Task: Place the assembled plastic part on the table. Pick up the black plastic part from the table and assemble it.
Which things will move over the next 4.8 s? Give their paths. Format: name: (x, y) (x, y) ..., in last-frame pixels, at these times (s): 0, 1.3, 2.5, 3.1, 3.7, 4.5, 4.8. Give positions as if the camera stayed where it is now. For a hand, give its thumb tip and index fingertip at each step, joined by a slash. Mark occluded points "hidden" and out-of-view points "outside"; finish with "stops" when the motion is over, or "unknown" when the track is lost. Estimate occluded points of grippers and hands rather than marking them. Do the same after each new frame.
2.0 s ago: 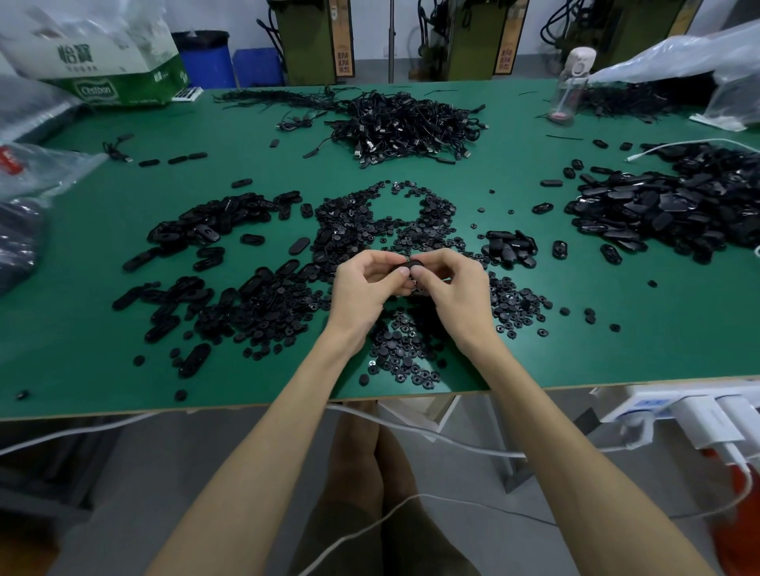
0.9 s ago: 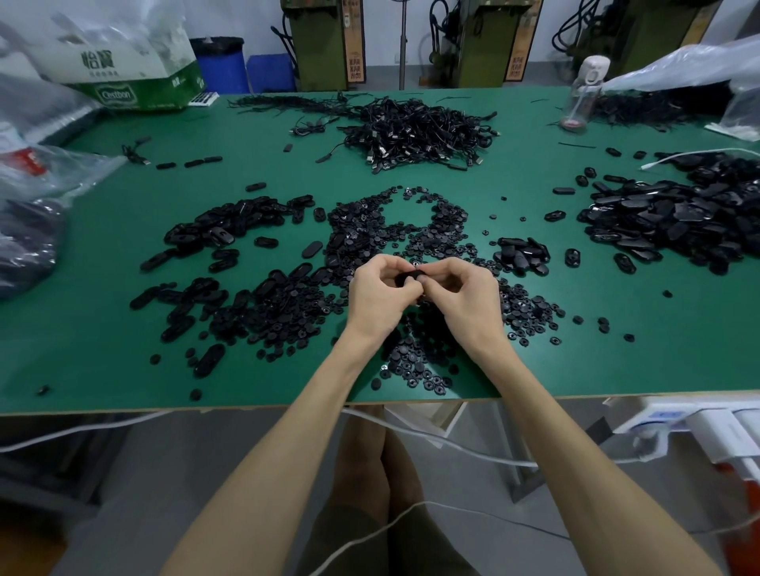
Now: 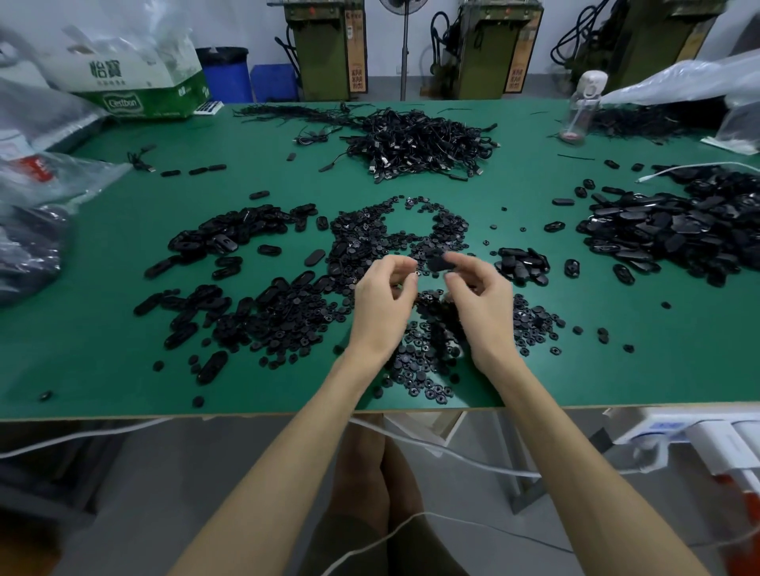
left hand: (410, 276)/(415, 266) (241, 248)/(236, 245) (405, 285)/(411, 261) (409, 285)/(411, 269) (389, 279)/(407, 260) (402, 272)/(400, 273) (406, 274)/(402, 277)
right hand: (451, 277)/(447, 254) (417, 298)/(424, 272) (436, 278)/(429, 272) (435, 279)/(433, 274) (431, 279)/(431, 267) (439, 275)/(438, 274) (432, 280)/(436, 277)

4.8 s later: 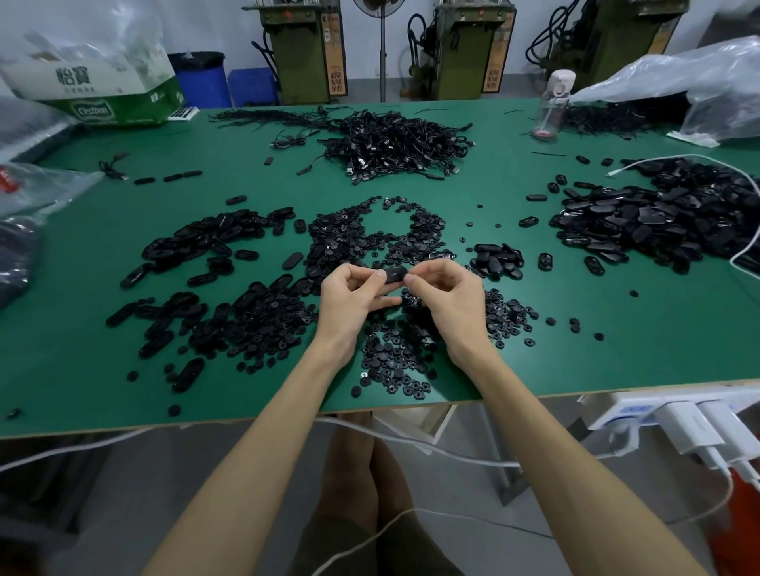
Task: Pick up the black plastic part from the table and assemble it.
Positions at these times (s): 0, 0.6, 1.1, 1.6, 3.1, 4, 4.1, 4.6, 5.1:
black oval plastic part: (394, 274) (398, 278) (398, 279) (394, 277) (389, 285) (397, 286) (397, 285) (416, 272) hidden
left hand: (381, 273)/(379, 277) (394, 278)/(390, 282) (394, 280)/(389, 276) (390, 283)/(389, 273) (391, 296)/(390, 284) (394, 286)/(392, 277) (394, 285)/(392, 277) (411, 281)/(409, 265) (259, 266)/(265, 230)
right hand: (408, 278)/(410, 275) (410, 276)/(411, 275) (407, 277)/(410, 278) (409, 289)/(400, 282) (402, 284)/(400, 282) (412, 288)/(395, 284) (413, 286)/(395, 281) (430, 275)/(417, 252) (441, 275)/(482, 230)

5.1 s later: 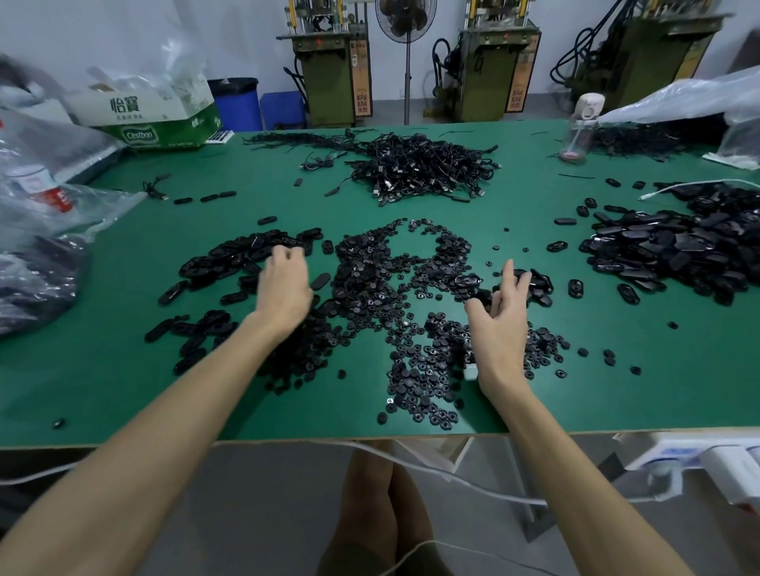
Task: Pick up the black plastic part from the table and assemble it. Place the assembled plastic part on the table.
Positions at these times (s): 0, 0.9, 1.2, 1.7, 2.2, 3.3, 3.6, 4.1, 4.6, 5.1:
black oval plastic part: hidden hidden (365, 282) (380, 289) (394, 295) (411, 291) (427, 297) (414, 289) (414, 295) (428, 299)
left hand: (288, 286)/(295, 252) (312, 251)/(319, 240) (363, 274)/(367, 269) (376, 292)/(386, 275) (387, 293)/(403, 279) (407, 290)/(417, 277) (422, 299)/(425, 288) (405, 290)/(421, 290) (407, 303)/(421, 287) (421, 308)/(423, 295)
right hand: (469, 301)/(511, 256) (408, 326)/(405, 315) (407, 329)/(411, 327) (423, 311)/(413, 301) (424, 301)/(422, 313) (439, 299)/(429, 294) (438, 302)/(440, 296) stops

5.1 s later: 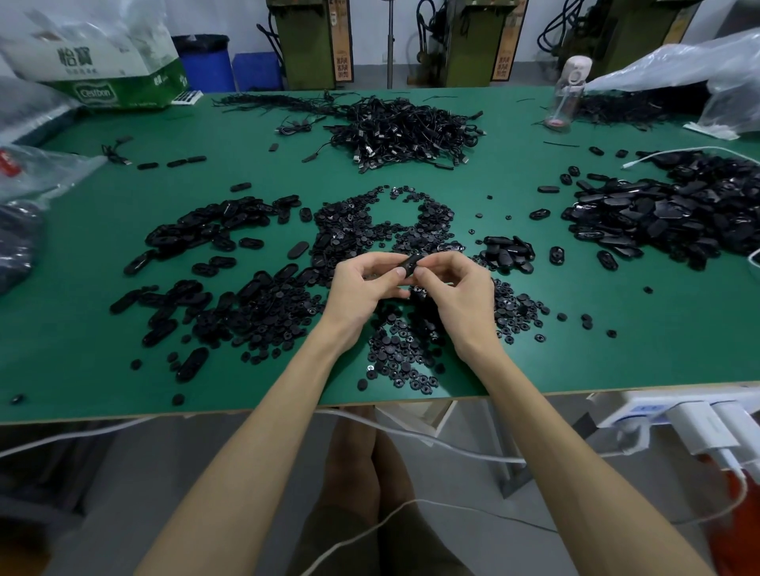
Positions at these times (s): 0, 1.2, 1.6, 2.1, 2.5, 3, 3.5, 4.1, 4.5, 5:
black oval plastic part: (408, 265) (408, 267) (403, 271) (410, 267) (409, 271) (506, 233) (522, 278) stops
black oval plastic part: (222, 261) (222, 261) (222, 261) (222, 261) (222, 261) (222, 261) (266, 261) (324, 261) (364, 261) (377, 263)
left hand: (402, 274)/(404, 262) (405, 275)/(405, 266) (397, 281)/(402, 271) (404, 275)/(404, 268) (403, 275)/(404, 267) (372, 254)/(386, 239) (218, 269)/(227, 261) (283, 223)/(285, 220) (357, 250)/(368, 251) (374, 274)/(379, 247)
right hand: (419, 269)/(419, 267) (419, 269)/(417, 262) (414, 277)/(410, 267) (421, 274)/(412, 259) (421, 275)/(409, 269) (469, 265)/(505, 235) (437, 267)/(445, 239) (384, 293)/(382, 264) (387, 297)/(393, 293) (410, 269)/(413, 278)

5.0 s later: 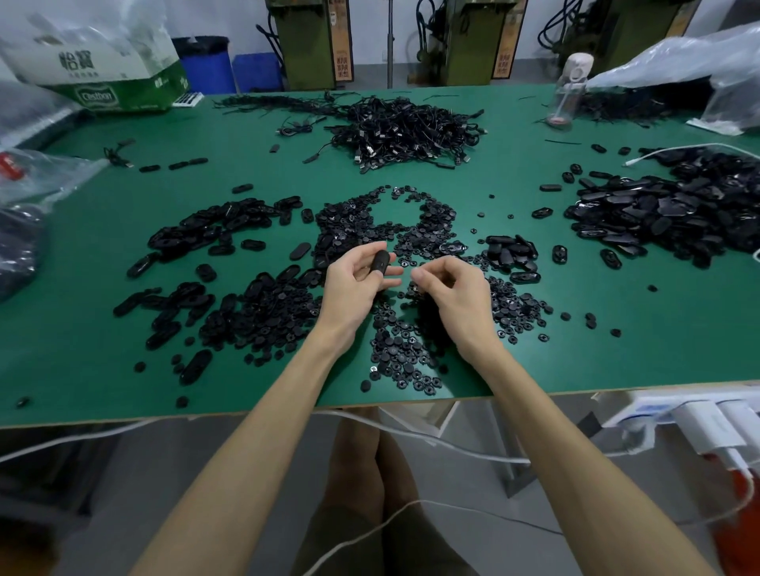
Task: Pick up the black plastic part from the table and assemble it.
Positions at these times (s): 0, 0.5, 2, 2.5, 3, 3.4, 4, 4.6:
black oval plastic part: (379, 264) (385, 264) (406, 272) (405, 272) (399, 266) (406, 270) (399, 275) (406, 270)
left hand: (376, 274)/(381, 248) (380, 275)/(389, 253) (399, 278)/(403, 264) (398, 279)/(403, 266) (393, 274)/(395, 262) (403, 279)/(403, 269) (396, 282)/(396, 273) (401, 273)/(401, 266)
right hand: (413, 269)/(415, 278) (412, 274)/(413, 270) (419, 275)/(417, 272) (415, 279)/(412, 277) (414, 270)/(414, 255) (420, 271)/(413, 261) (414, 282)/(405, 270) (419, 276)/(412, 267)

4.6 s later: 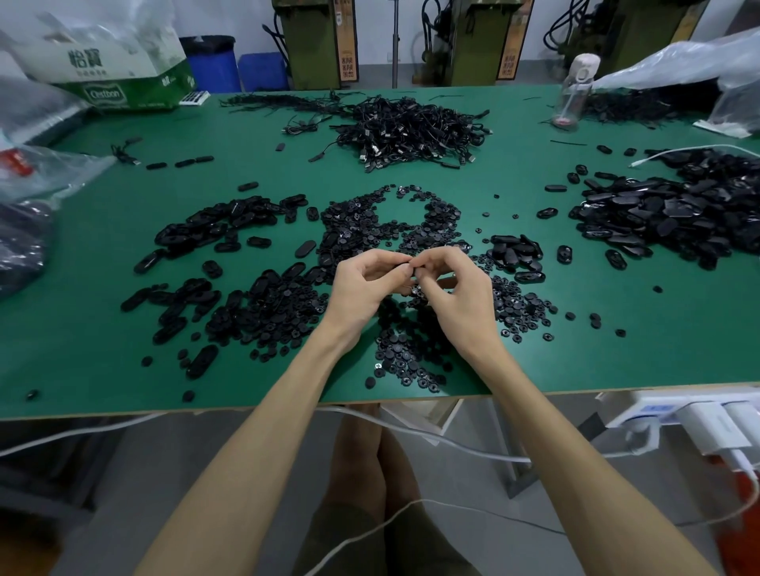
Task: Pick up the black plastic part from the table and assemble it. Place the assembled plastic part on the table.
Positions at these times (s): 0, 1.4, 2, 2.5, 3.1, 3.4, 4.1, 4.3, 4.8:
black oval plastic part: (259, 242) (259, 242) hidden hidden (376, 254) (378, 255) (385, 257) (387, 257) (410, 258)
left hand: (406, 271)/(406, 264) (397, 255)/(409, 251) (268, 215)/(268, 227) (284, 225)/(276, 233) (391, 244)/(394, 248) (375, 244)/(393, 250) (386, 249)/(398, 250) (388, 260)/(403, 242) (405, 256)/(413, 252)
right hand: (424, 273)/(417, 265) (452, 271)/(485, 234) (406, 283)/(411, 254) (406, 291)/(408, 289) (397, 296)/(409, 294) (402, 292)/(411, 297) (420, 266)/(414, 265) (421, 268)/(415, 265) (427, 266)/(423, 260)

